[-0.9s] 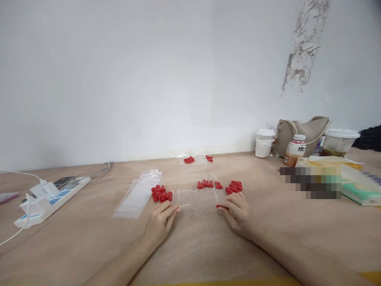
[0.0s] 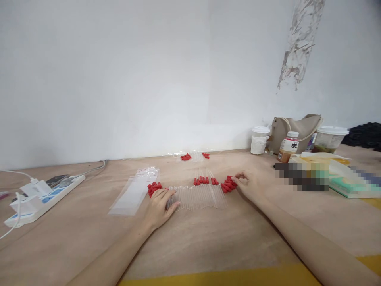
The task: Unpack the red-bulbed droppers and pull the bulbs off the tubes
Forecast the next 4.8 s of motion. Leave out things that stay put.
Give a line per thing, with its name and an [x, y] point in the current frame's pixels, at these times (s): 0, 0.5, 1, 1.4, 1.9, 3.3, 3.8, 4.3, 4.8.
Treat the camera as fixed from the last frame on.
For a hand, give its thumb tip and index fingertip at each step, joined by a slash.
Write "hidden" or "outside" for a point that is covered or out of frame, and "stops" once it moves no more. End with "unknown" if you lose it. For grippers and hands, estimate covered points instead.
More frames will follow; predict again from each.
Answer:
red rubber bulb: [216, 182] [216, 182] [216, 182] [216, 182] hidden [203, 217] [224, 184] [237, 175] [231, 177]
clear dropper tube: hidden hidden hidden [213, 173] hidden [193, 217] [175, 194] [172, 194] [172, 198]
left hand: [178, 202]/[177, 194] [176, 202]/[175, 187] [176, 202]/[175, 188] [176, 203]/[176, 188] [177, 207]/[179, 191] [185, 216]/[189, 219] [167, 201]/[174, 196] [171, 196]/[175, 197] [177, 202]/[179, 198]
right hand: [234, 177]/[236, 179] [236, 177]/[236, 178] [239, 175]/[238, 177] [219, 174]/[221, 176] unknown

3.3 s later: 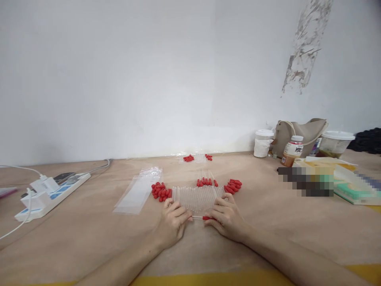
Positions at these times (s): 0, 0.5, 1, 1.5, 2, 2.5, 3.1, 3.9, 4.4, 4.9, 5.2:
red rubber bulb: [206, 218] [227, 186] [240, 177] [234, 179] [235, 177] [242, 179] [246, 184] stops
clear dropper tube: [196, 217] [179, 194] [176, 194] [176, 198] hidden hidden hidden hidden hidden hidden hidden
red rubber bulb: [215, 184] [215, 184] [215, 184] [215, 184] [215, 184] [215, 184] [215, 184] [215, 184] [215, 184] [218, 173] [213, 199]
clear dropper tube: hidden hidden hidden hidden hidden hidden hidden [213, 175] [213, 175] [212, 164] [199, 197]
left hand: [188, 216]/[192, 219] [171, 201]/[177, 196] [175, 196]/[179, 197] [180, 202]/[182, 199] [179, 201]/[182, 196] [177, 200]/[181, 198] [178, 202]/[181, 199] [177, 201]/[181, 196] [177, 201]/[181, 196] [177, 203]/[181, 195] [182, 205]/[184, 191]
right hand: [205, 220]/[209, 219] [230, 189]/[225, 185] [242, 177]/[244, 178] [237, 180]/[236, 179] [238, 175]/[237, 174] [247, 178]/[243, 176] [246, 178]/[242, 177] [250, 178]/[247, 177] [223, 175]/[224, 176] [214, 168]/[217, 171] [212, 198]/[211, 201]

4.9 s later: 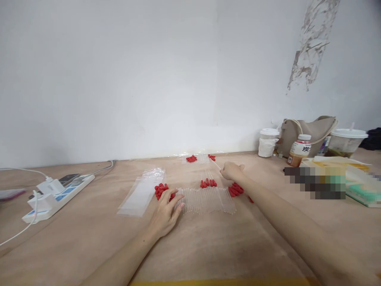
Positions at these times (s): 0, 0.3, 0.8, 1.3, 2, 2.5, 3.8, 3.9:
red rubber bulb: [222, 173] [218, 200] [209, 214] [228, 199] [249, 178] [247, 183] stops
clear dropper tube: [216, 164] [203, 199] [199, 214] [180, 202] [185, 194] [183, 199] hidden hidden
left hand: [181, 204]/[184, 196] [185, 207]/[187, 193] [196, 216]/[198, 216] [177, 206]/[181, 206] [184, 198]/[188, 202] [191, 207]/[191, 198] [192, 212]/[194, 200] [191, 212]/[195, 199]
right hand: [217, 169]/[220, 171] [217, 200]/[216, 203] [208, 217]/[210, 214] [225, 200]/[224, 202] [250, 179]/[253, 180] [249, 181]/[249, 185] [247, 179]/[248, 178] [246, 179]/[249, 180]

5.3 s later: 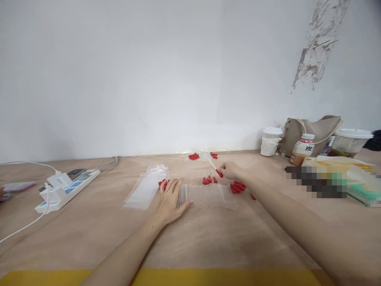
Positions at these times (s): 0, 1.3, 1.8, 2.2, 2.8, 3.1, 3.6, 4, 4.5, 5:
red rubber bulb: hidden [213, 210] [243, 173] [255, 176] [250, 182] [250, 182] hidden hidden hidden hidden
clear dropper tube: hidden [207, 211] [188, 182] [190, 190] [188, 196] hidden hidden hidden hidden hidden
red rubber bulb: [215, 180] [215, 180] [215, 180] [215, 180] [215, 180] [215, 180] [217, 181] [216, 176] [215, 204] [213, 206]
clear dropper tube: hidden hidden hidden hidden [214, 171] [214, 171] [213, 172] [212, 169] [205, 203] [205, 206]
left hand: [191, 200]/[185, 177] [203, 209]/[205, 212] [184, 190]/[190, 181] [188, 190]/[191, 194] [200, 212]/[196, 191] [195, 211]/[194, 192] [195, 208]/[191, 188] [194, 204]/[190, 187] [201, 203]/[204, 199] [201, 204]/[203, 207]

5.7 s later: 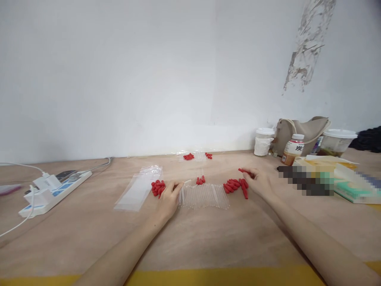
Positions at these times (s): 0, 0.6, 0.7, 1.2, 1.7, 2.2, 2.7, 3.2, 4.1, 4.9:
red rubber bulb: [242, 170] [239, 180] [239, 180] hidden hidden hidden hidden hidden hidden hidden
clear dropper tube: [186, 182] [187, 191] [187, 193] hidden hidden hidden hidden hidden hidden hidden
red rubber bulb: [204, 180] [204, 180] [204, 180] [204, 180] [206, 182] [210, 183] [205, 205] [204, 208] [237, 172] [241, 185]
clear dropper tube: hidden hidden hidden [202, 172] [200, 177] [197, 184] [197, 204] [197, 209] [184, 184] [186, 194]
left hand: [177, 191]/[186, 183] [192, 201]/[193, 193] [194, 204]/[193, 193] [189, 208]/[188, 189] [186, 206]/[190, 195] [182, 197]/[184, 182] [197, 206]/[200, 203] [195, 208]/[197, 210] [179, 193]/[186, 185] [193, 204]/[193, 198]
right hand: [244, 173]/[240, 169] [240, 178]/[242, 179] [240, 176]/[242, 180] [228, 170]/[228, 172] unknown

